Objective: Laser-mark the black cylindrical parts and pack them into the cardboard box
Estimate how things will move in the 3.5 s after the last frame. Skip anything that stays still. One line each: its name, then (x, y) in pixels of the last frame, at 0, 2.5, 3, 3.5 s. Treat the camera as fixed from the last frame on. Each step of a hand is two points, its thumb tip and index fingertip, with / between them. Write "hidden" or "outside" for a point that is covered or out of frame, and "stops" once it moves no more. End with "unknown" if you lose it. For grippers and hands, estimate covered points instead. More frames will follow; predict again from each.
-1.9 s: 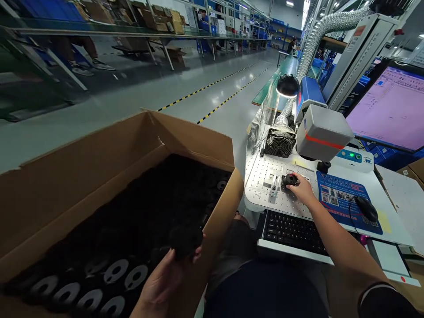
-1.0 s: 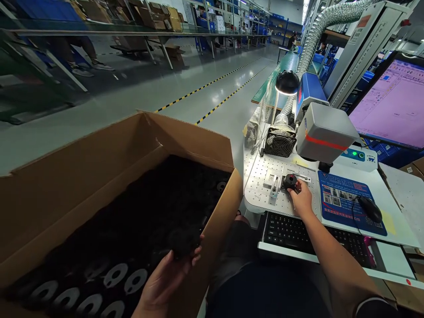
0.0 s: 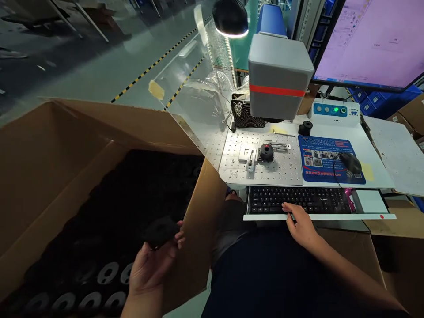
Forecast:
black cylindrical part: (160, 232) hidden hidden (300, 225)

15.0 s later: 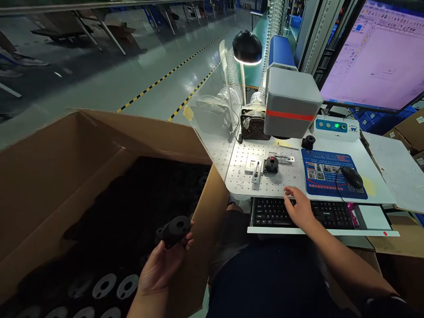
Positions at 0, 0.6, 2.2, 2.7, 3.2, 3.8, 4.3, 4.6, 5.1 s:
black cylindrical part: (271, 164) (271, 164) (361, 294) (370, 292) hidden hidden hidden hidden hidden
black cylindrical part: (175, 230) (173, 231) hidden hidden (291, 226) (260, 257) (284, 188) (275, 170) (271, 165)
right hand: (286, 197)/(284, 189) (263, 168)/(271, 161) (347, 306)/(346, 291) unknown

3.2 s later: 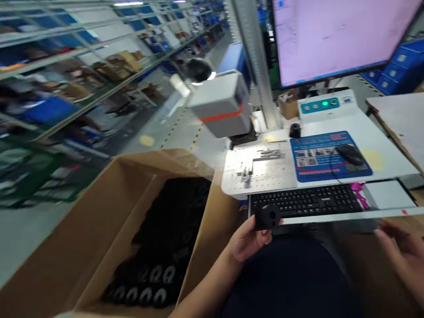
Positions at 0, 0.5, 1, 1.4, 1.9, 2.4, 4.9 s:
black cylindrical part: (268, 216) (236, 247) (262, 182) (260, 166) (256, 162) (258, 163) (314, 171)
black cylindrical part: hidden hidden hidden hidden (161, 260) (174, 256) hidden
left hand: (255, 217)/(272, 215) (215, 263)/(239, 247) (177, 261)/(178, 251) (185, 258)/(184, 246) (171, 254)/(163, 257) (183, 249)/(175, 252) unknown

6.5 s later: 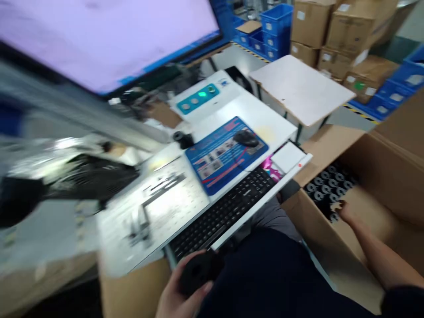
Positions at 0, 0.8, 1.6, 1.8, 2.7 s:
black cylindrical part: (199, 272) outside (147, 219) (145, 215) (152, 211)
left hand: (210, 275)/(199, 258) outside unknown
right hand: (331, 205)/(334, 202) outside (141, 230)/(148, 209) (140, 225)/(144, 204) (149, 222)/(155, 197)

